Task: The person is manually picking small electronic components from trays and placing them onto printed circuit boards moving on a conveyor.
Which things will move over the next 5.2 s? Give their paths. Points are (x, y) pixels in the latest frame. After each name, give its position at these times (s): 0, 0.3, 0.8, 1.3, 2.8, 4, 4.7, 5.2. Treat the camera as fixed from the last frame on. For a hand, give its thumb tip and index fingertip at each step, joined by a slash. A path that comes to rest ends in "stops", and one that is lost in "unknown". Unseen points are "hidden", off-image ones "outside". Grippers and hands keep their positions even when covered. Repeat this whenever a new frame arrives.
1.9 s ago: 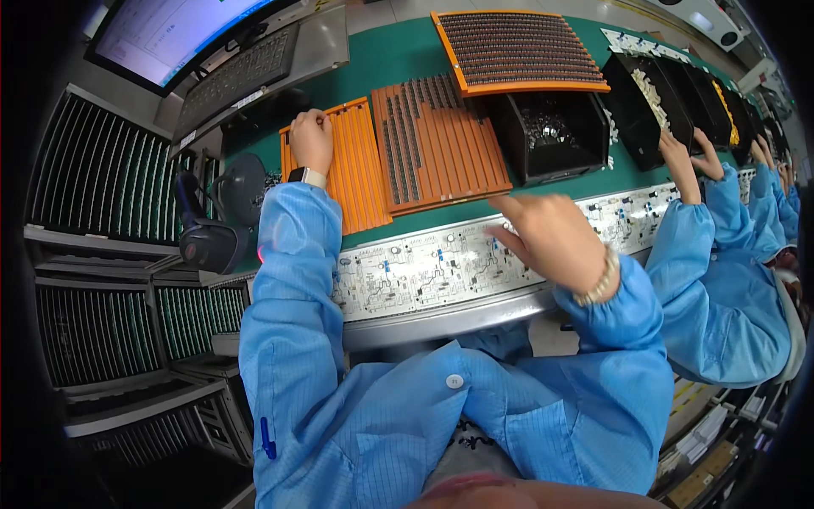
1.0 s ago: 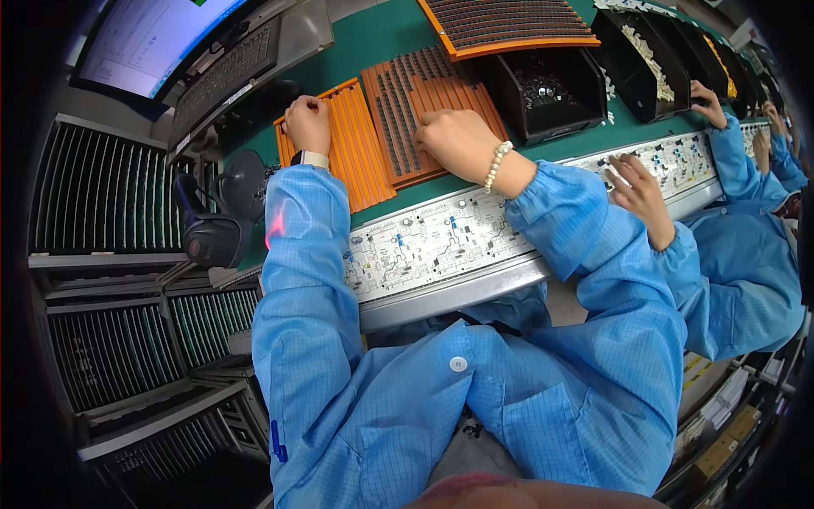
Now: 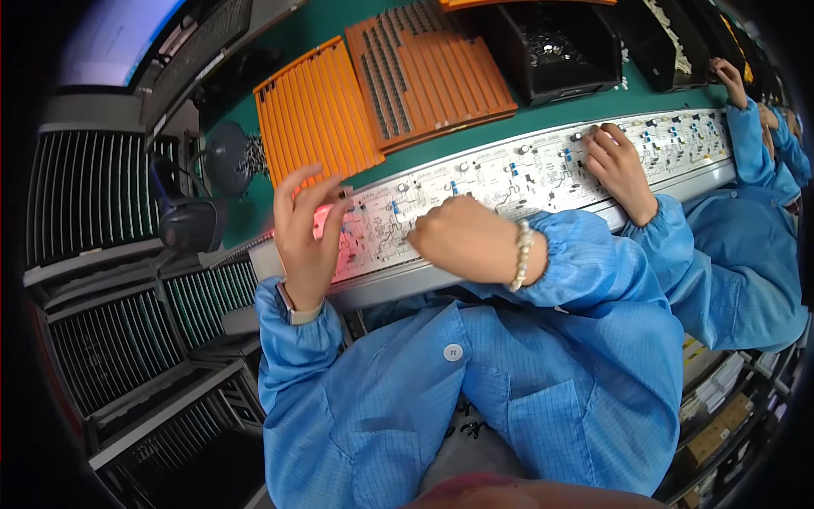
small black IC chip: hidden (424, 175) (423, 155) (422, 153) (421, 153) hidden (417, 211) (422, 213)
small black diode: (347, 195) (359, 251) (376, 250) (376, 246) hidden hidden hidden hidden
left hand: (342, 202)/(338, 185) (360, 256)/(356, 245) (378, 260)/(374, 244) (376, 254)/(371, 244) (381, 260)/(383, 250) (388, 259)/(386, 245) (405, 283)/(392, 248) (411, 289)/(395, 250)
right hand: (431, 243)/(433, 239) (432, 183)/(431, 172) (429, 159)/(426, 150) (428, 158)/(427, 147) (427, 159)/(426, 146) (428, 276)/(415, 263) (427, 217)/(421, 204) (432, 220)/(426, 207)

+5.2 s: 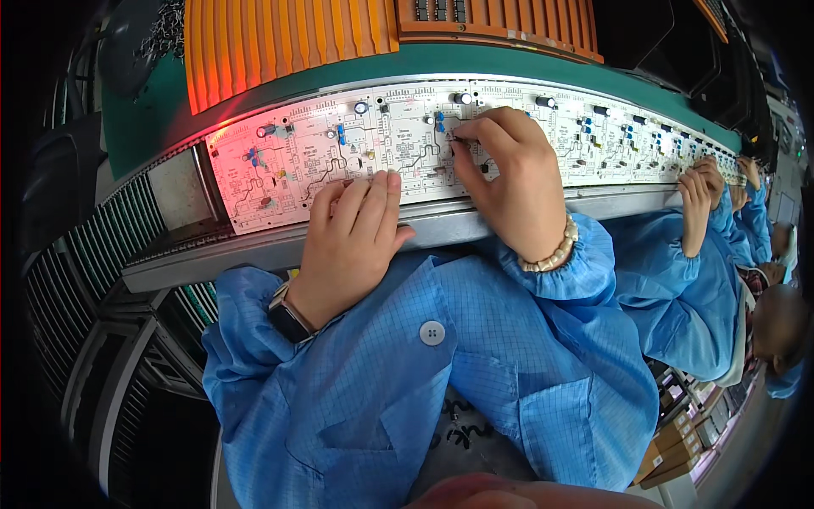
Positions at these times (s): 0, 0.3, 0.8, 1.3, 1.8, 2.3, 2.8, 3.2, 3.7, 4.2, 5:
left hand: (404, 234)/(393, 180) (405, 234)/(392, 181) (402, 231)/(391, 181) (401, 231)/(392, 180) (398, 229)/(392, 180) (399, 227)/(392, 176) (440, 159)/(447, 136) (440, 150)/(449, 133) (426, 179)/(444, 147) (211, 8)/outside (191, 20)/(192, 9)
right hand: (464, 151)/(464, 133) (464, 149)/(464, 134) (463, 151)/(461, 134) (465, 146)/(464, 133) (462, 148)/(464, 133) (460, 179)/(459, 138) (489, 178)/(480, 143) (480, 192)/(468, 147) (478, 195)/(469, 148) (522, 170)/(521, 125) outside

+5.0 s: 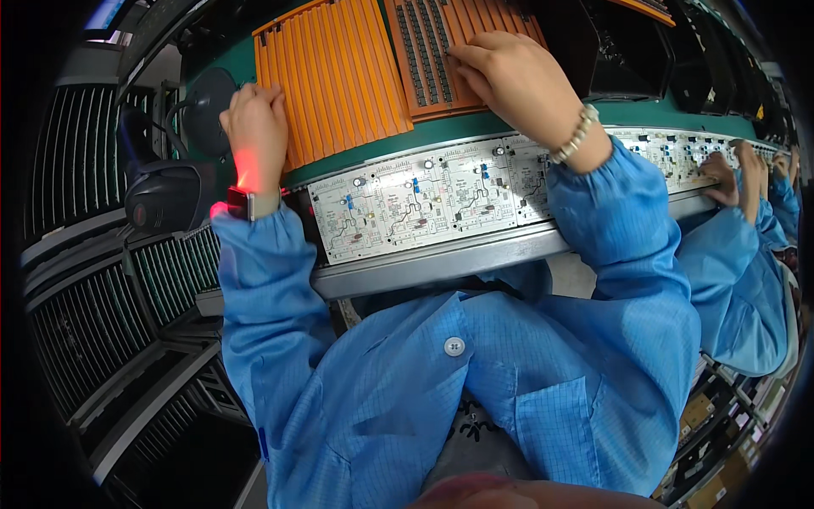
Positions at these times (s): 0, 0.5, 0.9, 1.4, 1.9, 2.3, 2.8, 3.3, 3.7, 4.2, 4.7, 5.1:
small black IC chip: hidden hidden hidden hidden (449, 95) (446, 152) (442, 194) (444, 193) hidden hidden hidden hidden
left hand: (276, 94)/(275, 86) (285, 160)/(280, 155) (393, 243)/(389, 235) (398, 238)/(398, 229) (400, 236)/(401, 226) (403, 255)/(397, 235) (414, 264)/(403, 230) (415, 267)/(407, 230) (302, 194)/(298, 181) (231, 170)/(228, 167) (221, 171)/(218, 170) (269, 201)/(269, 193)
right hand: (464, 68)/(456, 49) (457, 67)/(455, 55) (467, 74)/(465, 70) (465, 83)/(463, 73) (460, 98)/(459, 89) (462, 159)/(459, 140) (449, 203)/(446, 190) (451, 204)/(450, 193) (462, 222)/(453, 188) (607, 72)/(612, 63) (572, 48)/(572, 40) (572, 51)/(572, 44)

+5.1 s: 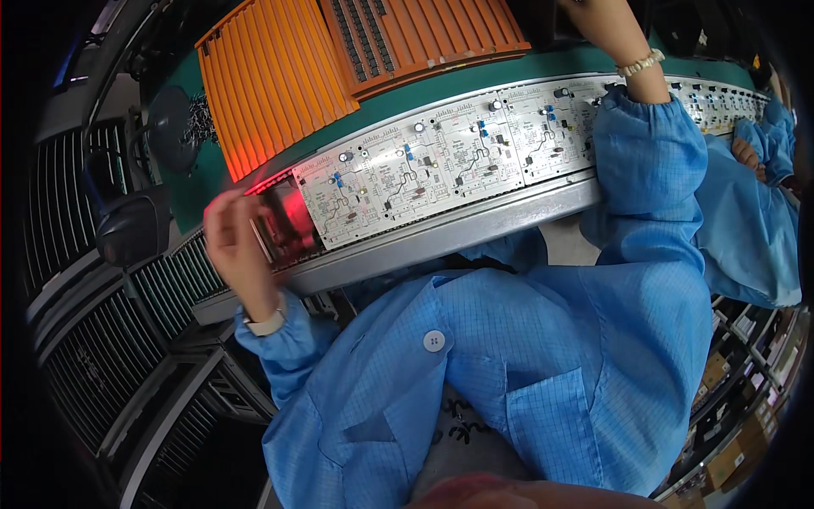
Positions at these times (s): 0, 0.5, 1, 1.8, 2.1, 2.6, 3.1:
left hand: (241, 200)/(240, 191) (394, 181)/(395, 167) (408, 177)/(407, 165) (308, 155)/(302, 148) (215, 78)/(210, 63) (213, 83)/(211, 71) (233, 134)/(230, 129)
right hand: outside (600, 42)/(596, 26) (563, 113)/(548, 95) (496, 135)/(500, 125) (495, 133)/(509, 129) (422, 32)/(418, 13) (394, 24)/(386, 13)

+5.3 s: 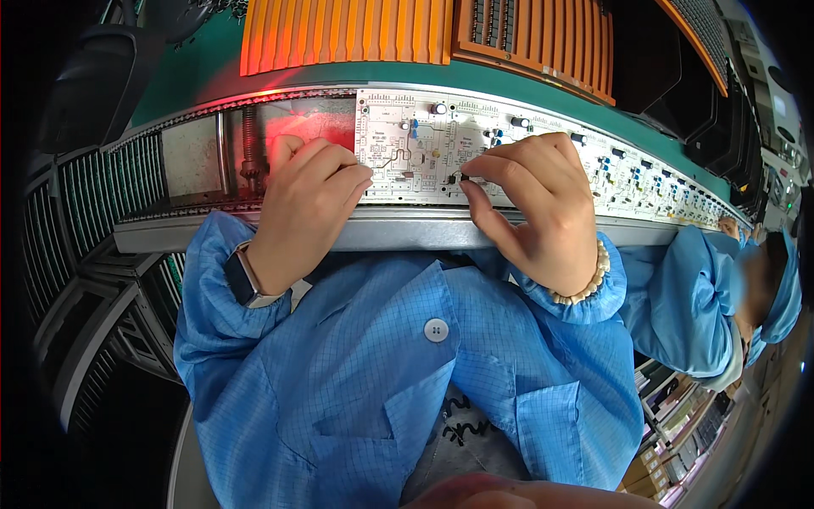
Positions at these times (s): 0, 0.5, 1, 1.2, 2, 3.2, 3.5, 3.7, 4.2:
small black IC chip: (462, 177) (433, 157) (433, 147) (434, 147) (442, 150) (454, 149) (452, 149) hidden hidden
left hand: (362, 187)/(361, 177) (381, 231)/(372, 176) (386, 231)/(373, 173) (386, 231)/(374, 173) (403, 191)/(423, 149) (417, 184)/(440, 151) (423, 180)/(438, 146) (423, 182)/(441, 151) (372, 100)/(376, 86)
right hand: (479, 189)/(477, 170) (442, 167)/(445, 148) (439, 159)/(442, 143) (442, 158)/(445, 143) (457, 172)/(455, 151) (475, 181)/(466, 151) (474, 183)/(465, 151) (471, 185)/(459, 153) (663, 112)/(667, 106)

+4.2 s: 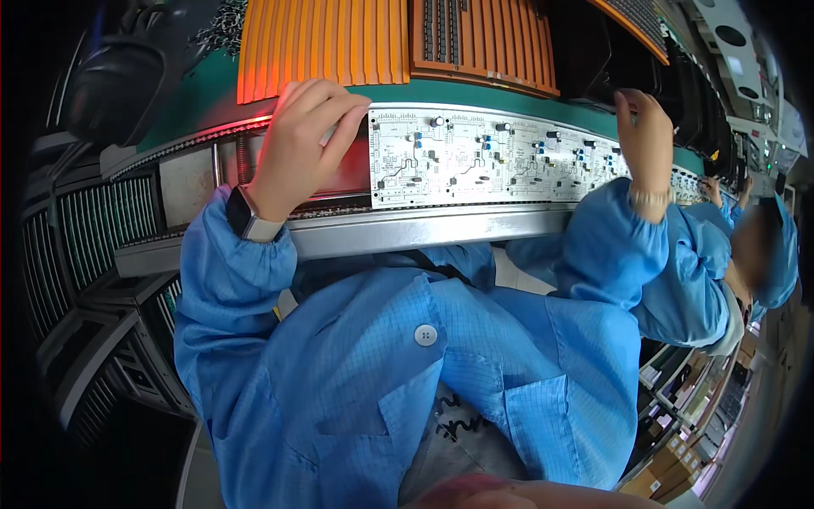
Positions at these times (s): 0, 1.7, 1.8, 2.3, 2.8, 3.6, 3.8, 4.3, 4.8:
white circuit board with green underside: hidden (178, 293) (172, 293) (222, 311) (170, 357) (174, 207) (170, 194) (154, 157) (139, 157)
left hand: (357, 116)/(359, 105) (169, 316)/(167, 301) (168, 321)/(164, 308) (235, 333)/(234, 318) (179, 374)/(169, 359) (168, 249)/(166, 231) (167, 228)/(166, 208) (156, 182)/(151, 160) (148, 178)/(141, 159)
right hand: (613, 95)/(616, 90) (642, 111)/(642, 97) (619, 124)/(619, 106) (436, 160)/(426, 151) (428, 137)/(428, 124) (429, 131)/(433, 121) (428, 133)/(435, 125) (242, 149)/(262, 121) (191, 123)/(176, 121)

